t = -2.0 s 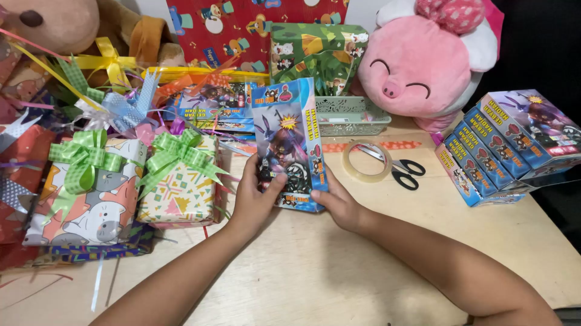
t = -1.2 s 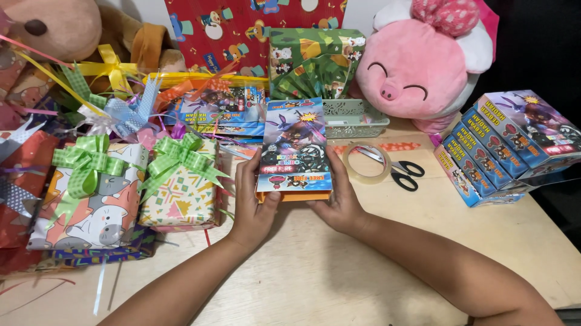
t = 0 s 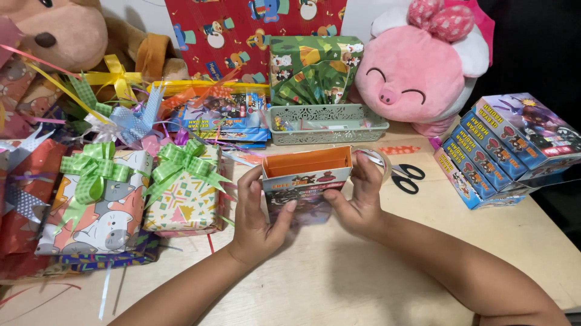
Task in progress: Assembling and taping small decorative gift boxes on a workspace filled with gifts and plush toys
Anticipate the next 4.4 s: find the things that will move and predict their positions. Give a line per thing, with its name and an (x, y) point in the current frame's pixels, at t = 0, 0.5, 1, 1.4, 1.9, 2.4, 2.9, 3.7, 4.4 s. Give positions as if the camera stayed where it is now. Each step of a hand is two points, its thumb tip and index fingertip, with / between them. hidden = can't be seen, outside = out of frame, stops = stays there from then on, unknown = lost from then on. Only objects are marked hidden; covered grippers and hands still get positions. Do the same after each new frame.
left hand: (290, 204)/(254, 177) (276, 189)/(262, 158) (262, 196)/(264, 181) (251, 175)/(255, 173) (259, 166)/(274, 154) (263, 162)/(287, 140) (266, 164)/(275, 149) (262, 165)/(256, 165) (261, 163)/(264, 146)
right hand: (329, 193)/(361, 157) (327, 185)/(336, 139) (330, 171)/(335, 156) (327, 160)/(331, 154) (333, 155)/(325, 148) (330, 156)/(315, 146) (337, 155)/(319, 145) (339, 153)/(317, 140) (330, 153)/(332, 147)

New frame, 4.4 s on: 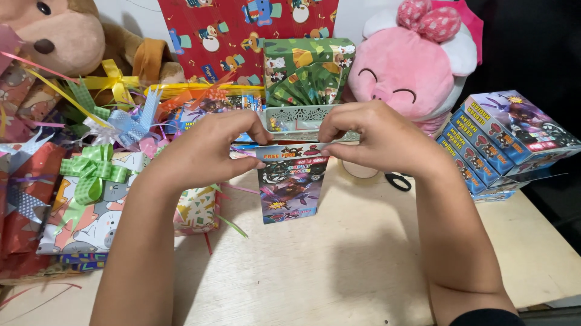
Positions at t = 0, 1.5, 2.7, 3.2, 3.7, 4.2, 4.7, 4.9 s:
Free Fire printed cardboard box: (291, 182) (292, 180) (293, 180) (282, 160) (267, 154) (267, 153) (266, 138) (266, 138)
roll of clear tape: (360, 169) (360, 169) (360, 169) (361, 171) (346, 139) (333, 125) (310, 161) (306, 174)
left hand: (257, 162)/(260, 146) (278, 148)/(282, 138) (270, 162)/(280, 156) (255, 143)/(264, 132) (249, 147)/(262, 113) (255, 146)/(259, 107) (300, 157)/(303, 131) (290, 149)/(288, 153)
right hand: (323, 152)/(325, 146) (308, 152)/(304, 139) (330, 136)/(323, 145) (342, 179)/(356, 175) (365, 152)/(368, 154) (354, 156)/(358, 155) (323, 199)/(335, 189) (314, 204)/(330, 198)

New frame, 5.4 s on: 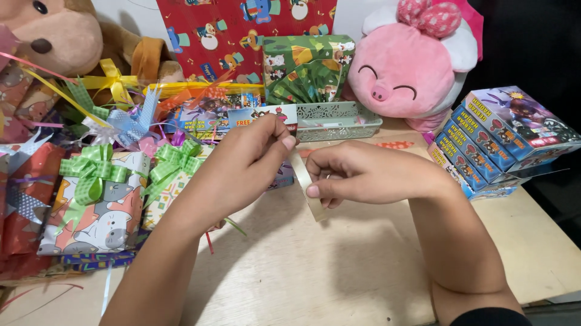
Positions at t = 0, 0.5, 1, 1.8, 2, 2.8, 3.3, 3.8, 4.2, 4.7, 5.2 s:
roll of clear tape: (308, 186) (304, 203) (293, 219) (310, 209) stops
black-handled scissors: (392, 167) (392, 167) (392, 167) (381, 161) (383, 159) (375, 180) (361, 179) (359, 181) (355, 180) (357, 179) (392, 164)
left hand: (290, 138)/(276, 155) (285, 162)/(290, 165) (289, 201)/(286, 173) (306, 202)/(305, 169) (306, 207)/(305, 170) (306, 208)/(310, 170) (306, 209)/(309, 172) (306, 210)/(309, 172) (307, 210)/(307, 172) (311, 209)/(310, 165) (312, 209)/(309, 160)
right hand: (307, 193)/(323, 194) (306, 199)/(314, 204) (297, 203)/(304, 215) (408, 178)/(383, 156) (407, 174)/(382, 151) (410, 190)/(370, 180) (388, 189)/(359, 178) (383, 191)/(357, 179) (382, 190)/(356, 178) (389, 182)/(360, 172) (426, 168)/(397, 162)

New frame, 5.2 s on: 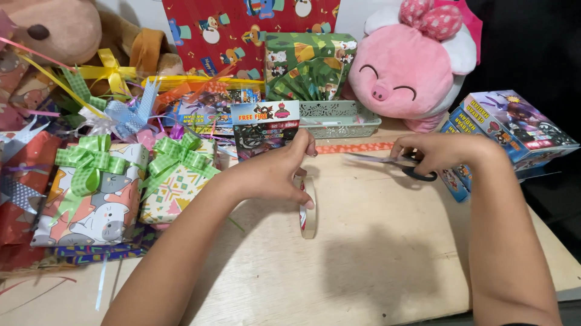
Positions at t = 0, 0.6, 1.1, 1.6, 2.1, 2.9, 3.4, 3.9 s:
Free Fire printed cardboard box: (266, 131) (266, 131) (266, 131) (266, 131) (255, 160) (260, 149) (284, 160) (281, 153)
roll of clear tape: (308, 209) (309, 208) (325, 185) (355, 170) (376, 164) stops
black-handled scissors: (394, 163) (405, 166) stops
left hand: (311, 208)/(309, 159) (313, 202)/(309, 156) (300, 172)/(306, 138) (271, 132)/(275, 134) (275, 132)/(274, 137) (248, 121)/(251, 101) (267, 126)/(267, 123) (272, 125)/(266, 113)
right hand: (423, 170)/(394, 163) (369, 191)/(360, 174) (335, 198)/(339, 196) (347, 165)/(358, 163) (279, 134)/(279, 127) (299, 129)/(298, 125) (296, 113)/(306, 77) (296, 115)/(312, 81)

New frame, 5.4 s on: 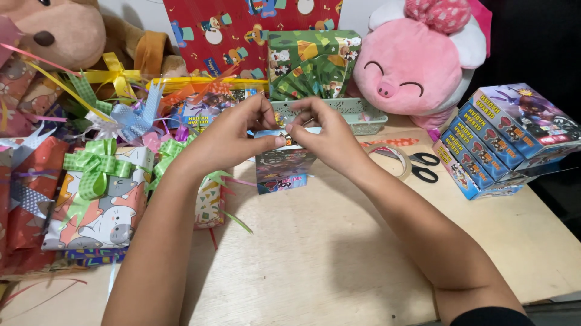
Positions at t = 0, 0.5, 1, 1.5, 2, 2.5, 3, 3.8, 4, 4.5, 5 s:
Free Fire printed cardboard box: (284, 161) (281, 161) (279, 160) (296, 101) (292, 126) (294, 153) stops
left hand: (277, 142)/(271, 123) (274, 135)/(270, 119) (276, 140)/(273, 116) (294, 154)/(290, 144) (260, 135)/(256, 63) (253, 149)/(254, 142) (264, 124)/(258, 152) (278, 165)/(280, 110) (280, 169)/(282, 111) (282, 172)/(281, 106) (279, 174)/(281, 108)
right hand: (292, 128)/(292, 109) (296, 122)/(287, 123) (297, 122)/(287, 127) (325, 114)/(329, 62) (307, 160)/(295, 134) (317, 152)/(298, 99) (319, 150)/(316, 141) (332, 189)/(297, 141) (342, 180)/(305, 146) (337, 117)/(342, 116) (341, 137)/(350, 124)

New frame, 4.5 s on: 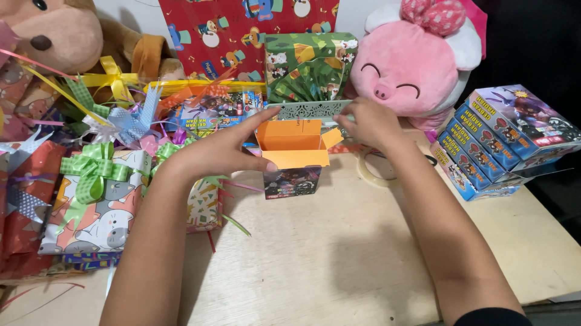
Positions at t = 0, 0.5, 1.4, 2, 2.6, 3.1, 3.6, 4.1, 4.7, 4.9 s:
Free Fire printed cardboard box: (293, 160) (294, 159) (293, 160) (292, 160) (292, 160) (277, 159) (278, 162) (301, 154) (296, 163) (297, 165)
small clear bag with colorful trinket: hidden hidden (362, 118) (342, 104) (327, 90) (278, 135) hidden hidden hidden hidden
left hand: (280, 174)/(279, 109) (278, 176)/(279, 111) (278, 178)/(279, 112) (279, 177)/(278, 111) (275, 170)/(283, 111) (252, 171)/(266, 112) (255, 161)/(263, 121) (285, 148)/(268, 121) (281, 178)/(258, 144) (284, 181)/(262, 146)
right hand: (335, 119)/(341, 118) (340, 139)/(349, 126) (338, 146)/(351, 129) (348, 110)/(347, 89) (344, 97)/(329, 65) (306, 125)/(277, 107) (296, 125)/(281, 97) (310, 164)/(350, 114) (307, 174)/(346, 130) (310, 176)/(332, 141)

